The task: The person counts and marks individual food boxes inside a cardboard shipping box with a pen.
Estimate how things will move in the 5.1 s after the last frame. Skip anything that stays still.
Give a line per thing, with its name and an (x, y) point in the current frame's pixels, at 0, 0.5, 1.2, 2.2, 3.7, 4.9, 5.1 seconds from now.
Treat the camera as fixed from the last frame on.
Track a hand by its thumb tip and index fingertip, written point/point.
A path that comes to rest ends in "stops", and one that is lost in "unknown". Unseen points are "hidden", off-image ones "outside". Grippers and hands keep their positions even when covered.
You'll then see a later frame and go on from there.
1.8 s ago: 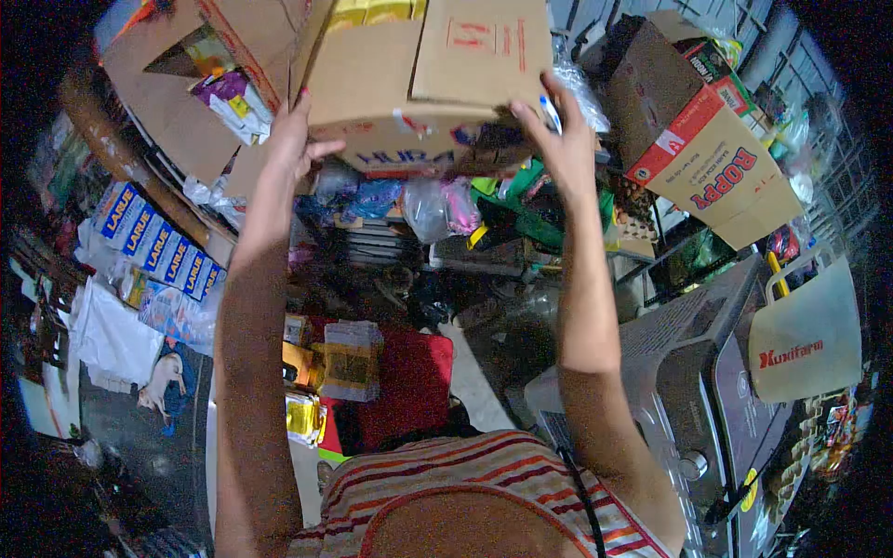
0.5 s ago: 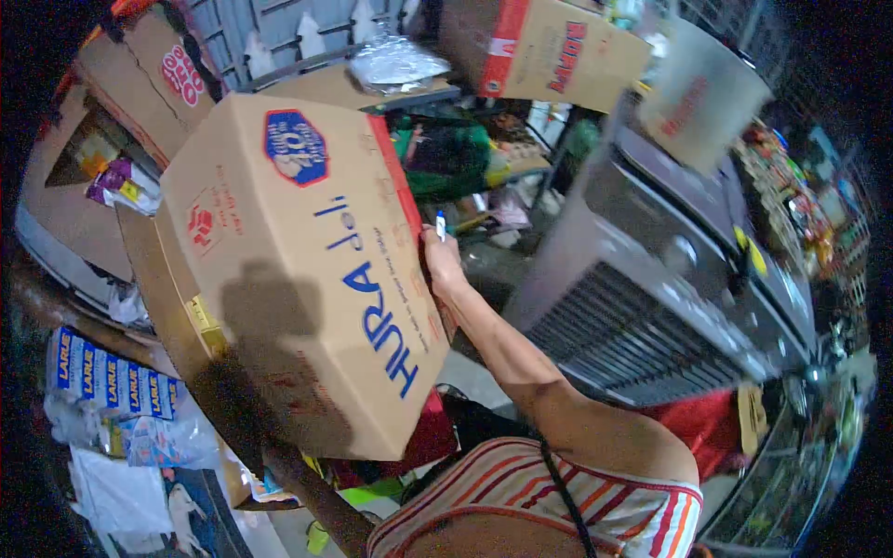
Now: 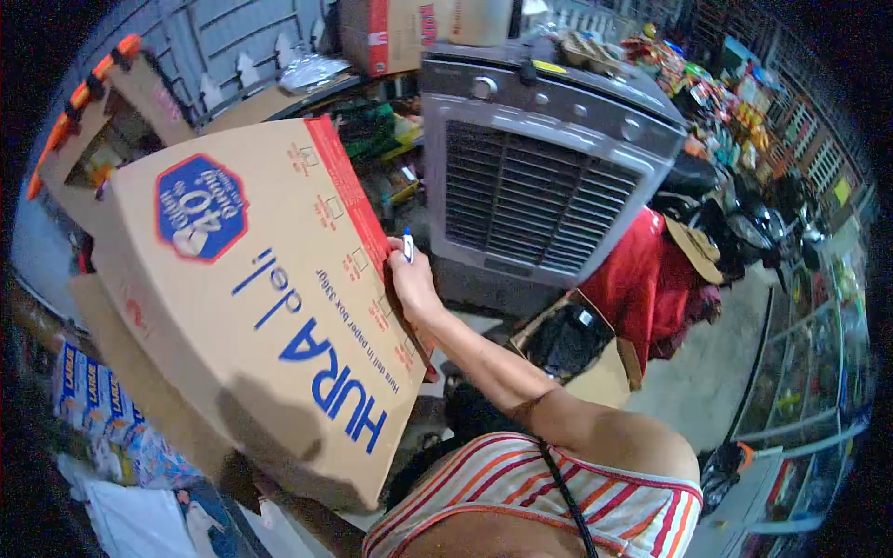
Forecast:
large HURA deli cardboard shipping box: (258, 314) (324, 386) (687, 443) (805, 399) (817, 387) (820, 397) (830, 399)
blue and white pen: (409, 247) (526, 319) (723, 512) hidden (809, 479) (811, 486) (814, 493)
left hand: (254, 450)/(265, 438) (263, 490)/(263, 471) (573, 414)/(567, 396) (781, 333)/(776, 326) (793, 325)/(790, 325) (800, 328)/(796, 333) (814, 332)/(812, 335)
right hand: (398, 256)/(385, 248) (513, 310)/(487, 323) (730, 500)/(718, 494) (802, 477)/(799, 468) (815, 471)/(809, 462) (816, 483)/(809, 474) (821, 486)/(816, 477)

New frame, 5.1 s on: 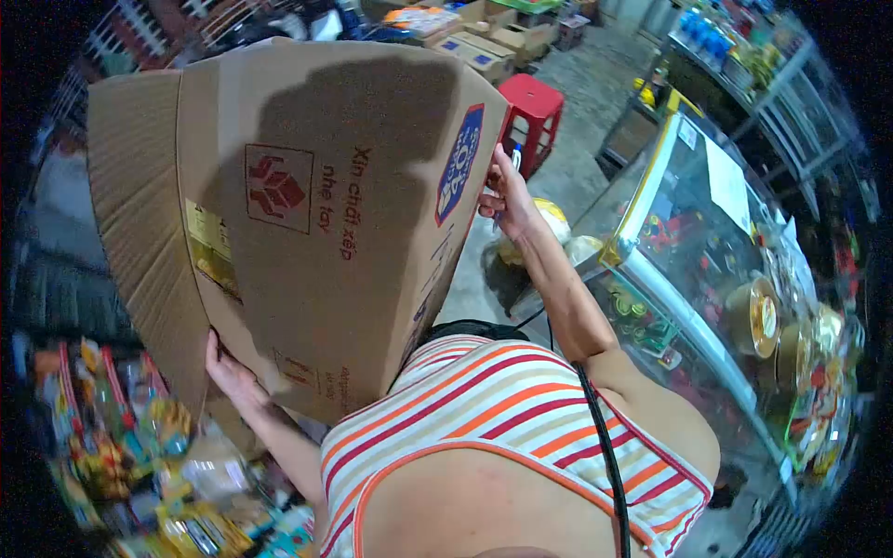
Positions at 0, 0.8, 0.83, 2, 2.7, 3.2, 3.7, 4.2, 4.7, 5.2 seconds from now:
large HURA deli cardboard shipping box: (307, 223) (401, 90) (400, 89) (510, 51) (524, 39) (492, 49) (474, 72) (471, 62) (475, 60) (482, 59)
blue and white pen: (515, 160) (542, 95) (540, 93) hidden hidden (487, 79) (525, 77) hidden hidden hidden
red plastic stool: (530, 120) (530, 120) (530, 120) (530, 120) (530, 120) (530, 120) (530, 120) (550, 151) (553, 116) hidden
left hand: (215, 327)/(223, 314) (318, 132)/(330, 132) (325, 129)/(338, 129) (418, 44)/(423, 51) (480, 20)/(481, 22) (473, 27)/(474, 28) (452, 38)/(459, 39) (445, 35)/(451, 38) (446, 38)/(450, 42) (461, 39)/(461, 41)
right hand: (500, 144)/(475, 169) (535, 77)/(512, 93) (532, 74)/(510, 91) (577, 60)/(576, 68) (546, 68)/(550, 76) (495, 78)/(488, 77) (520, 76)/(516, 79) (551, 141)/(556, 146) (555, 109)/(558, 113) (554, 108)/(555, 112)

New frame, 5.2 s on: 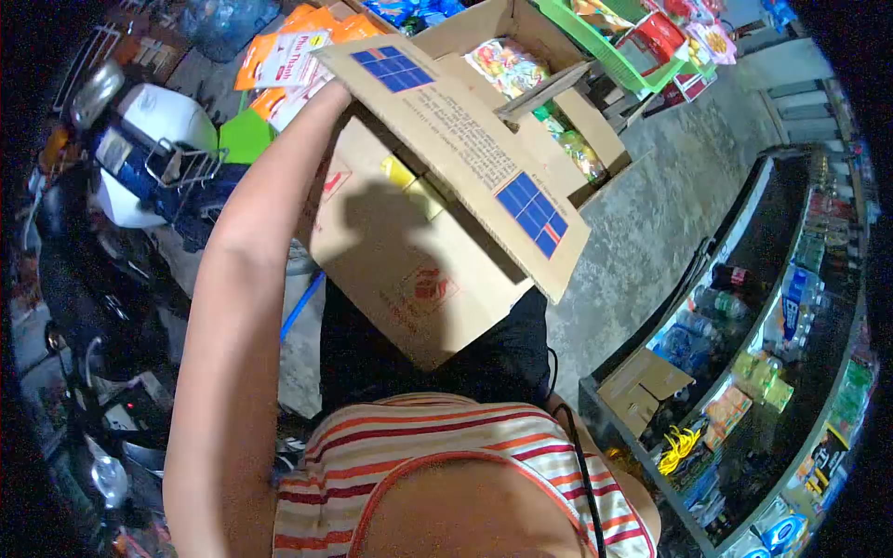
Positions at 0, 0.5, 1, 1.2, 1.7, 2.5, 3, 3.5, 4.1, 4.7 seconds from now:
large HURA deli cardboard shipping box: (433, 209) (414, 242) (380, 326) (383, 305) (405, 244) (409, 247) (418, 311) (402, 282) (392, 259) (424, 205)
blue and white pen: hidden (587, 342) (485, 344) (529, 318) (593, 180) (451, 211) (595, 326) (543, 321) (543, 291) (555, 267)
left hand: (390, 94)/(397, 88) (453, 237)/(440, 175) (299, 376)/(279, 349) (311, 358)/(282, 327) (314, 330)/(272, 316) (293, 346)/(279, 319) (288, 346)/(273, 315) (296, 332)/(283, 304) (300, 334)/(266, 324) (334, 285)/(312, 265)
right hand: (552, 334)/(552, 333) (575, 339)/(571, 339) (500, 344)/(478, 320) (543, 309)/(525, 280) (588, 196)/(592, 162) (469, 211)/(465, 198) (592, 338)/(608, 323) (537, 334)/(571, 323) (522, 303)/(572, 296) (526, 265)/(551, 259)

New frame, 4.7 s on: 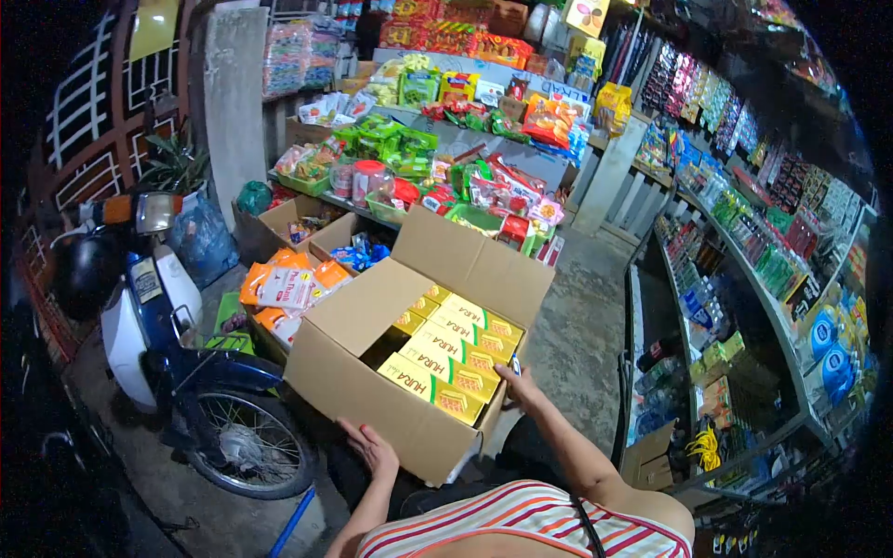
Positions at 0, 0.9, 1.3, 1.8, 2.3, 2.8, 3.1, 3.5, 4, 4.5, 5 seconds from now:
large HURA deli cardboard shipping box: (426, 349) (430, 363) (439, 370) (426, 363) (439, 361) (452, 359) (463, 355) (460, 352) (440, 339) (441, 338) (462, 344)
blue and white pen: (515, 365) (507, 380) (501, 379) (507, 381) (507, 381) (520, 386) (531, 394) (661, 372) (643, 379) (565, 361) (593, 372)
yellow and green HURA deli cake box: (409, 322) (409, 322) (409, 322) (409, 322) (409, 322) (409, 322) (409, 322) (409, 322) (409, 322) (386, 322) (382, 324)
left hand: (366, 425)/(341, 416) (367, 448)/(347, 442) (371, 472)/(360, 476) (372, 478)/(364, 480) (392, 438)/(384, 435) (393, 414)/(365, 408) (391, 381)/(389, 373) (364, 367)/(360, 330) (291, 280)/(303, 256) (344, 321)/(369, 302) (372, 337)/(389, 314)
right hand: (498, 367)/(511, 370) (491, 380)/(504, 380) (489, 379)/(506, 377) (490, 382)/(504, 380) (491, 382)/(506, 378) (504, 386)/(514, 382) (517, 395)/(517, 390) (621, 366)/(604, 375) (616, 387)/(596, 395) (575, 346)/(564, 321) (659, 390)/(637, 378)

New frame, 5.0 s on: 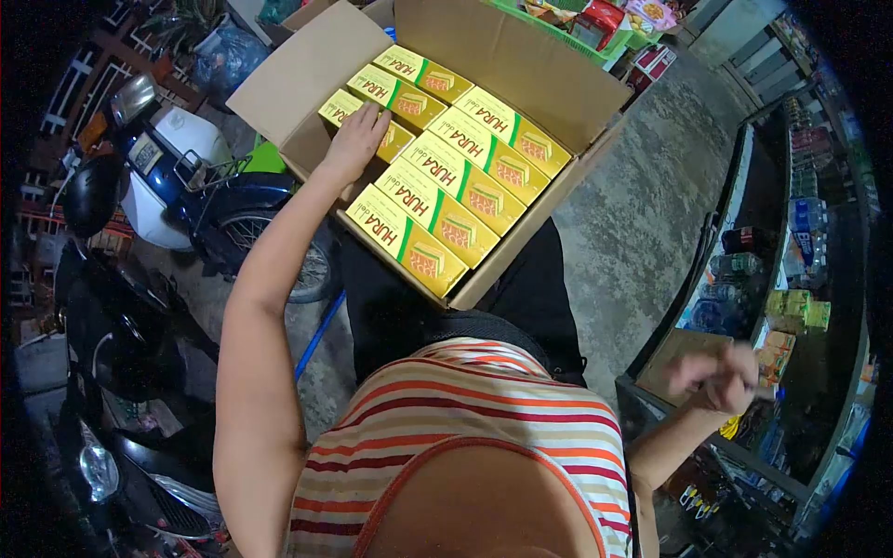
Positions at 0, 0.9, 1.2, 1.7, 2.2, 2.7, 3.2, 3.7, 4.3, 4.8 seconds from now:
blue and white pen: (637, 282) (691, 317) (659, 296) (619, 229) (595, 214) (641, 205) (612, 187) (582, 195) (558, 199) (542, 185)
yellow and green HURA deli cake box: (366, 126) (350, 112) (451, 189) (438, 208) (435, 206) (436, 204) (436, 203) (432, 205) (434, 203) (429, 196)
left hand: (367, 139)/(386, 109) outside (333, 154)/(356, 154) (321, 200)/(333, 199) (339, 217)/(347, 211) (340, 218)/(346, 214) (340, 218)/(346, 212) (339, 218)/(346, 211) (335, 216)/(336, 213) (338, 218)/(336, 216)
right hand: (713, 378)/(698, 331) (711, 287)/(661, 283) (648, 282)/(637, 271) (655, 211)/(617, 198) (636, 188)/(595, 186) (707, 203)/(647, 201) (615, 181)/(606, 173) (564, 196)/(567, 189) (536, 207)/(549, 195) (511, 200)/(527, 185)

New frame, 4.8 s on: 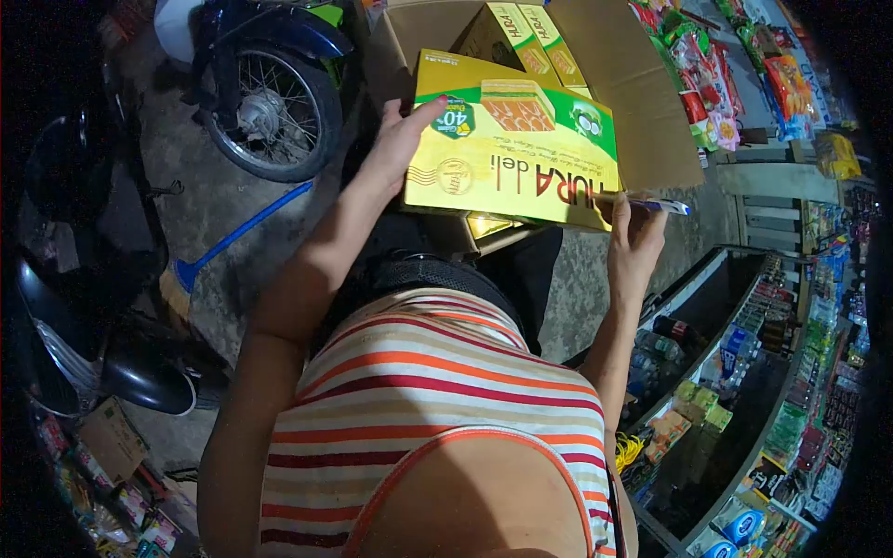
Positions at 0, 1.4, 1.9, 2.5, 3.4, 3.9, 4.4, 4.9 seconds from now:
blue and white pen: (645, 202) (595, 202) (680, 299) (676, 312) (638, 179) (647, 187) (638, 183) (624, 168)
yellow and green HURA deli cake box: (511, 142) (511, 146) (467, 82) (537, 156) (521, 135) (523, 134) (520, 130) (504, 132)
left hand: (446, 103)/(419, 101) (447, 137)/(408, 99) (724, 98)/outside (658, 116)/(648, 77) (411, 124)/(420, 129) (413, 122)/(421, 128) (412, 123)/(422, 128) (416, 125)/(425, 134)
right hand: (616, 196)/(630, 194) (564, 198)/(573, 190) (677, 287)/(677, 283) (670, 298)/(671, 296) (623, 171)/(625, 175) (643, 178)/(640, 181) (628, 175)/(629, 177) (604, 167)/(618, 172)

